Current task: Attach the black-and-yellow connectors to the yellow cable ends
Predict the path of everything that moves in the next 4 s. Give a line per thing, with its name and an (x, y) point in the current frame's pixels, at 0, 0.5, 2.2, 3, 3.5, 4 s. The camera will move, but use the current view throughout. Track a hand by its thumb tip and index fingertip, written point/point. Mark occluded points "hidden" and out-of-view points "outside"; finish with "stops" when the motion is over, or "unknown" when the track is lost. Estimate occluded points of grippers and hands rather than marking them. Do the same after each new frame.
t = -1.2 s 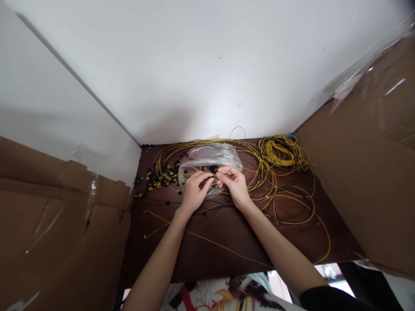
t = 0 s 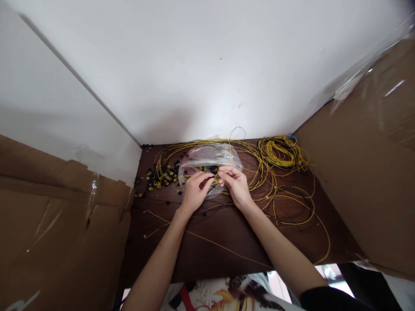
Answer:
thin yellow cable: (219, 174) (220, 173) (240, 196) (243, 199) (236, 188) (242, 200)
left hand: (213, 180)/(216, 177) (212, 179)/(215, 175) (240, 203)/(241, 203) (235, 208)/(238, 203) (229, 193)/(233, 192) (236, 200)/(236, 205)
right hand: (219, 173)/(220, 170) (228, 171)/(227, 162) (270, 199)/(232, 182) (276, 226)/(245, 213) (270, 229)/(219, 199) (273, 242)/(218, 211)

